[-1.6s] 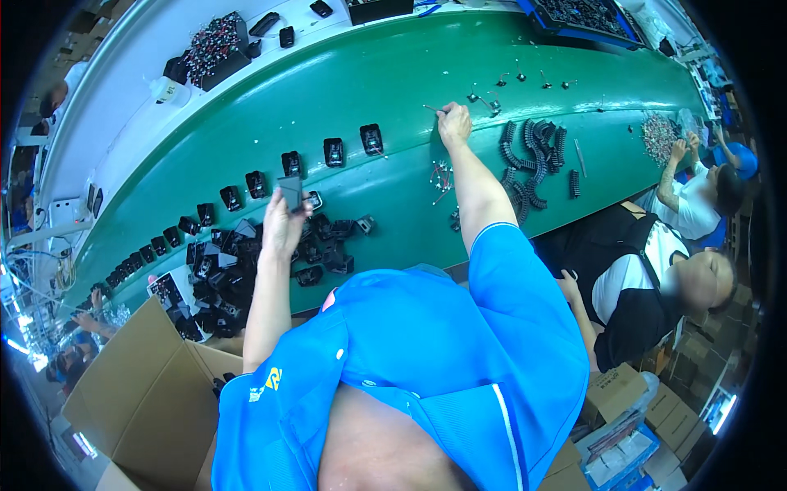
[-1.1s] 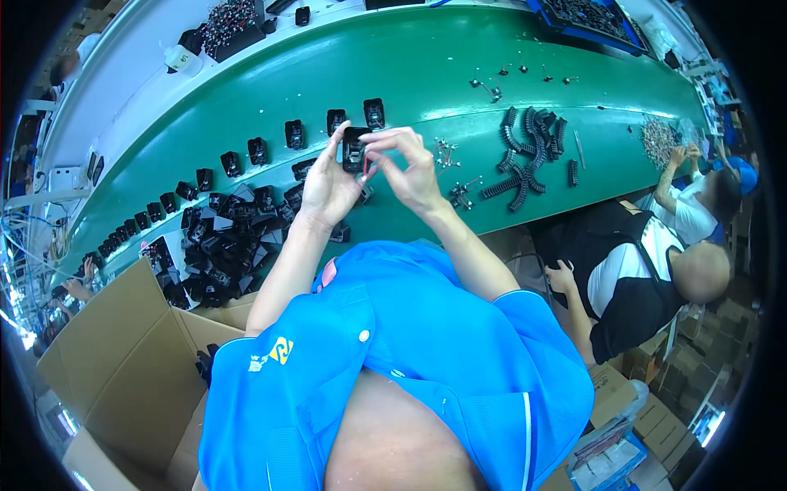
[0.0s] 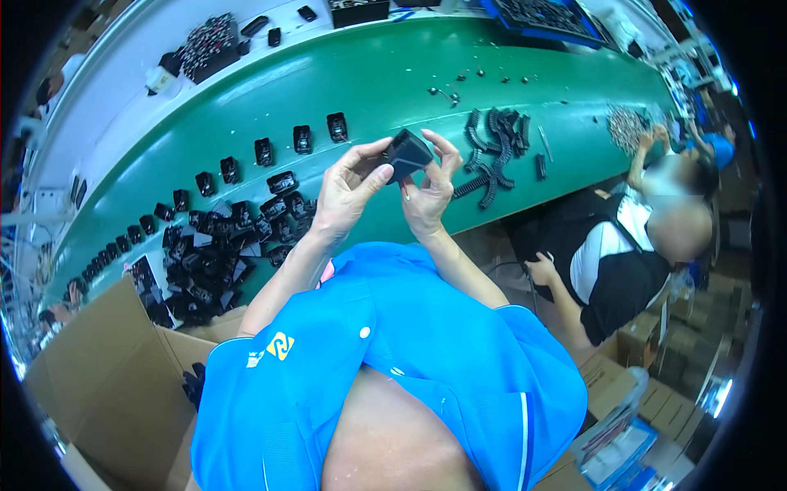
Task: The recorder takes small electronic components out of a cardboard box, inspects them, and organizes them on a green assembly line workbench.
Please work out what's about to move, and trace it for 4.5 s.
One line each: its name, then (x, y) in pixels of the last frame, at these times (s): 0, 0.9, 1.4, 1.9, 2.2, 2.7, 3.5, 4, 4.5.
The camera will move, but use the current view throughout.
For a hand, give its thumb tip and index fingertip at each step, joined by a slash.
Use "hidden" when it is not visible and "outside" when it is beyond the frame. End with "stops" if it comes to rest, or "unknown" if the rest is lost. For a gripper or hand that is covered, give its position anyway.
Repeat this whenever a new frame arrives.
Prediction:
black plastic housing: (407, 153) (372, 113) (372, 111) (359, 117) stops
black plastic housing: (337, 204) (337, 204) (342, 199) (346, 156) (342, 152) (357, 145) (392, 143) (367, 152) (401, 113)
small wired component: (454, 98) (454, 98) (454, 98) (452, 101) (420, 103) (359, 140) hidden hidden hidden
left hand: (392, 173)/(387, 140) (331, 214)/(341, 194) (332, 193)/(345, 179) (347, 165)/(346, 139) (335, 153)/(343, 135) (340, 137)/(347, 121) (381, 162)/(372, 130) (353, 160)/(354, 154) (272, 189)/(266, 182)
right hand: (392, 175)/(398, 154) (375, 132)/(374, 120) (372, 126)/(374, 113) (445, 108)/(455, 109) (415, 110)/(417, 109) (364, 164)/(362, 158) (385, 159)/(386, 151) (366, 169)/(369, 154) (407, 125)/(403, 112)

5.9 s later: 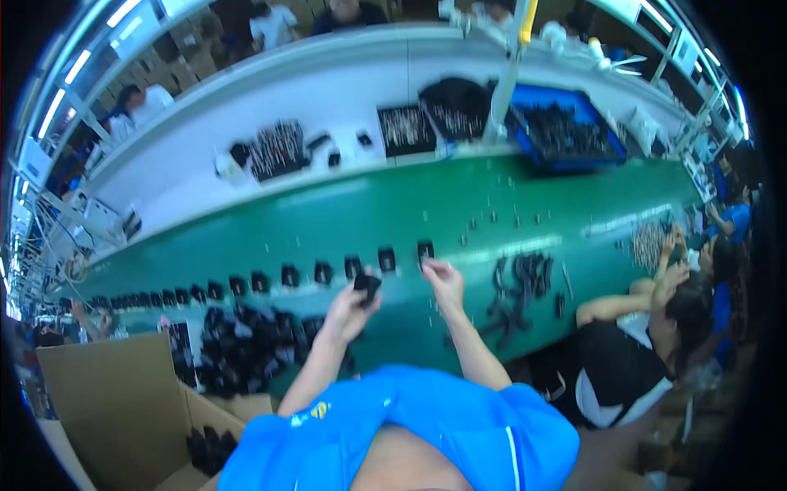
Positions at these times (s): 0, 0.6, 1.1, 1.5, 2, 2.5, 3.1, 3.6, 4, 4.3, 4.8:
black plastic housing: (366, 288) (396, 301) (409, 302) (420, 317) (408, 307) (425, 271) (446, 250) (437, 253) stops
small wired component: (422, 264) (392, 312) hidden hidden hidden hidden hidden hidden hidden hidden hidden
left hand: (364, 294)/(367, 272) (377, 300)/(386, 282) (405, 318)/(399, 290) (410, 339)/(409, 307) (398, 329)/(396, 304) (378, 308)/(383, 300) (371, 308)/(377, 301) (384, 300)/(389, 295) (383, 300)/(388, 295) (389, 295)/(394, 290) (393, 297)/(398, 294)
right hand: (428, 272)/(429, 266) (399, 320)/(397, 315) (410, 321)/(411, 313) (410, 329)/(413, 316) (401, 326)/(402, 313) (417, 291)/(423, 278) (451, 260)/(446, 246) (456, 250)/(450, 239) (459, 238)/(458, 230) (461, 230)/(460, 223) (468, 237)/(468, 232)

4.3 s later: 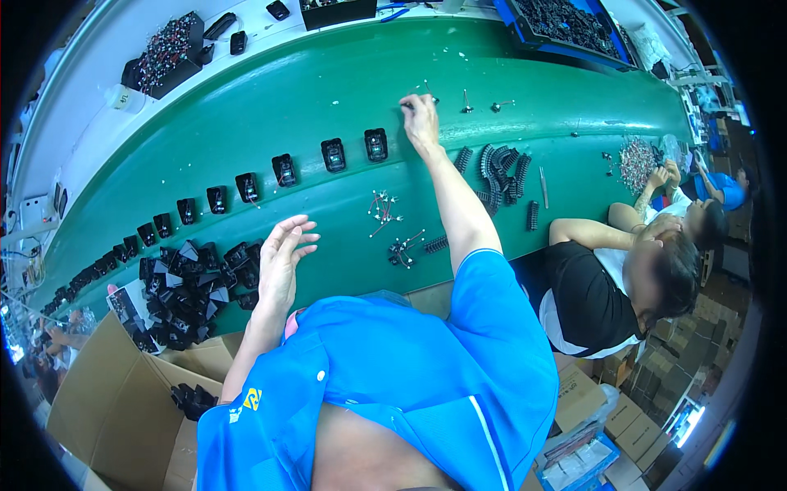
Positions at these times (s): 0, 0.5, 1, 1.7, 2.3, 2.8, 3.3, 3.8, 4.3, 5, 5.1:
black plastic housing: hidden hidden hidden (275, 264) (275, 264) (271, 256) (267, 249) (264, 243) (333, 248) (346, 245) (350, 248)
small wired components: (407, 106) (418, 111) (375, 253) (379, 264) (379, 264) (379, 264) hidden hidden hidden hidden hidden
small wired component: (467, 109) (467, 109) (467, 109) (467, 109) (447, 102) (359, 235) (337, 255) (338, 256) (325, 274) hidden hidden
left hand: (298, 229)/(305, 217) (303, 231)/(311, 221) (320, 431)/(359, 401) (200, 398)/(210, 386) (244, 248)/(240, 232) (286, 241)/(284, 236) (294, 240)/(290, 238) (294, 245)/(293, 243) (333, 231)/(341, 213) (333, 231)/(337, 204) (334, 229)/(340, 204)
right hand: (403, 110)/(402, 101) (415, 117)/(414, 110) (379, 260)/(375, 251) (435, 147)/(447, 132) (442, 101)/(453, 98) (375, 218)/(376, 212) (357, 237)/(354, 230) (358, 243)/(355, 232) (341, 259)/(341, 251) (353, 244)/(353, 242) (356, 246)/(358, 244)

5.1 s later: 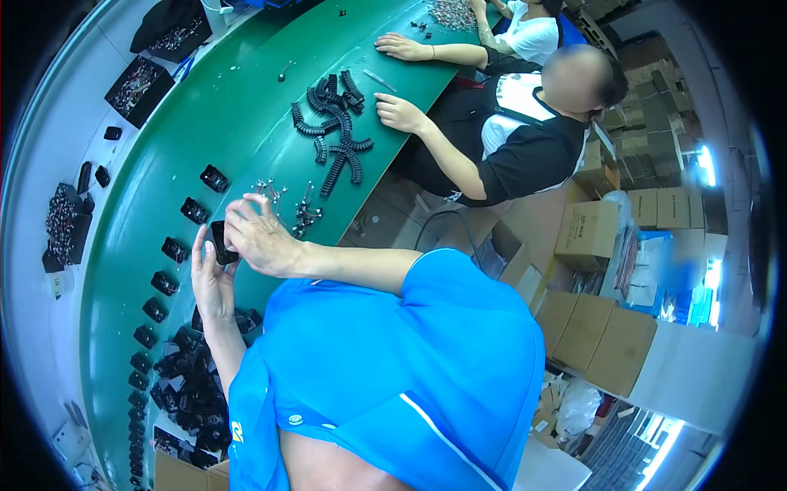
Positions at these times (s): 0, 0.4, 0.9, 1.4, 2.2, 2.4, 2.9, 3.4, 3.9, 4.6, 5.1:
black plastic housing: (225, 242) (225, 238) (242, 218) (228, 190) (246, 143) (240, 149) stops
black plastic housing: (211, 302) (211, 302) (211, 302) (211, 302) (210, 289) (203, 273) (218, 241) (216, 226) (221, 240) (247, 266) (270, 308)
small wired component: (282, 77) (282, 77) (282, 77) (282, 77) (282, 77) (282, 78) (282, 80) (218, 222) (240, 238) (201, 238) (249, 226)
left hand: (212, 241)/(210, 223) (222, 241)/(215, 226) (243, 246)/(219, 221) (221, 237)/(213, 232) (207, 295)/(200, 286) (203, 279)/(198, 269) (216, 244)/(215, 231) (206, 231)/(205, 209) (230, 244)/(211, 225) (259, 258)/(257, 246) (267, 299)/(257, 294)
right hand: (238, 240)/(236, 238) (236, 246)/(232, 241) (247, 240)/(242, 229) (237, 209)/(230, 194) (253, 145)/(244, 133) (277, 79)/(281, 71) (281, 79)/(286, 79) (236, 229)/(226, 225) (244, 241)/(241, 239) (213, 236)/(211, 229) (258, 223)/(258, 218)

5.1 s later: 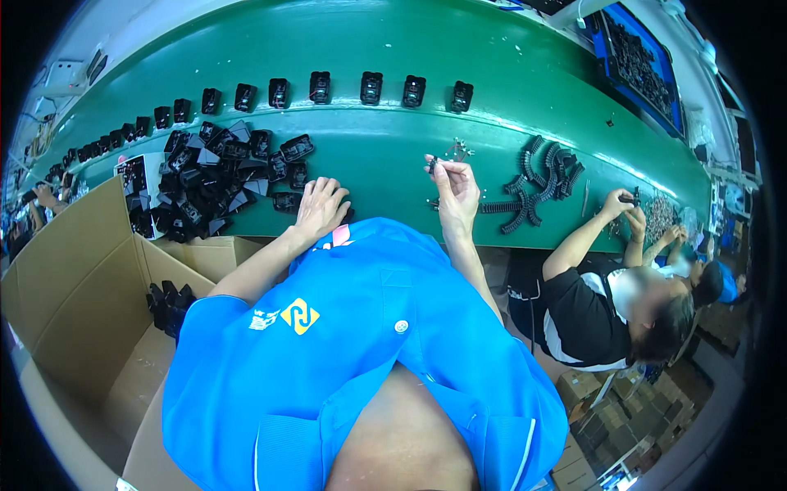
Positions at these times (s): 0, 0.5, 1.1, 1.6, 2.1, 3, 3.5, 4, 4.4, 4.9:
black plastic housing: (346, 214) (344, 211) (400, 189) (400, 171) (411, 165) (442, 209) (402, 159) (491, 110) (478, 98) (478, 98)
small wired component: (433, 164) (424, 172) (429, 171) (406, 183) (410, 178) hidden hidden hidden hidden hidden
left hand: (348, 203)/(346, 191) (351, 221)/(347, 216) (399, 179)/(410, 171) (385, 154)/(403, 126) (390, 151)/(411, 124) (422, 229)/(437, 184) (381, 174)/(394, 157) (285, 150)/(285, 135) (199, 166)/(192, 155) (146, 301)/(138, 294)
right hand: (437, 170)/(440, 167) (429, 174)/(431, 170) (430, 174)/(433, 167) (411, 188)/(414, 183) (412, 182)/(413, 179) (434, 220)/(438, 215) (387, 195)/(397, 179) (487, 124)/(492, 113) (483, 112)/(485, 94) (564, 431)/(581, 465)

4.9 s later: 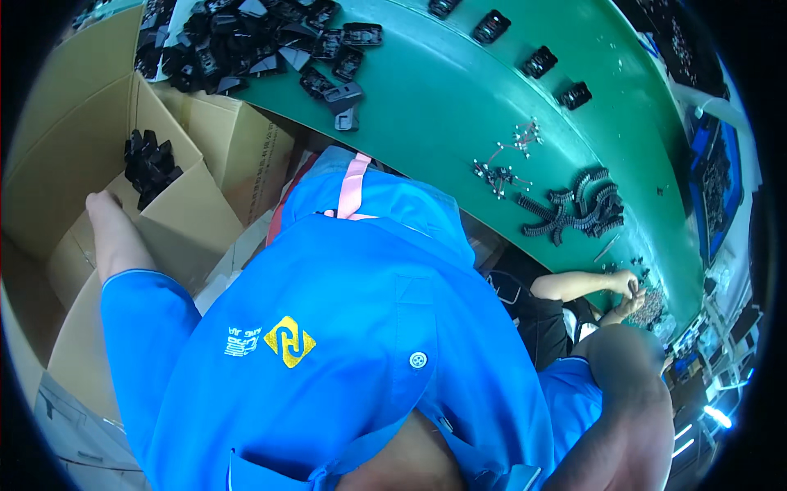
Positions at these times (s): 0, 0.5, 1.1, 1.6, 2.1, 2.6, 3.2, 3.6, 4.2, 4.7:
bunch of black plastic housings: (150, 163) (150, 163) (159, 208) (164, 205) (162, 201) (154, 182) (160, 174) (148, 166) (151, 169) (146, 179)
left hand: (114, 157)/(108, 147) (152, 143)/(136, 138) (136, 204)/(158, 216) (131, 199)/(151, 204) (129, 207)/(145, 193) (131, 188)/(145, 181) (143, 180)/(158, 172) (131, 162)/(144, 160) (141, 161)/(144, 159) (131, 169)/(137, 165)

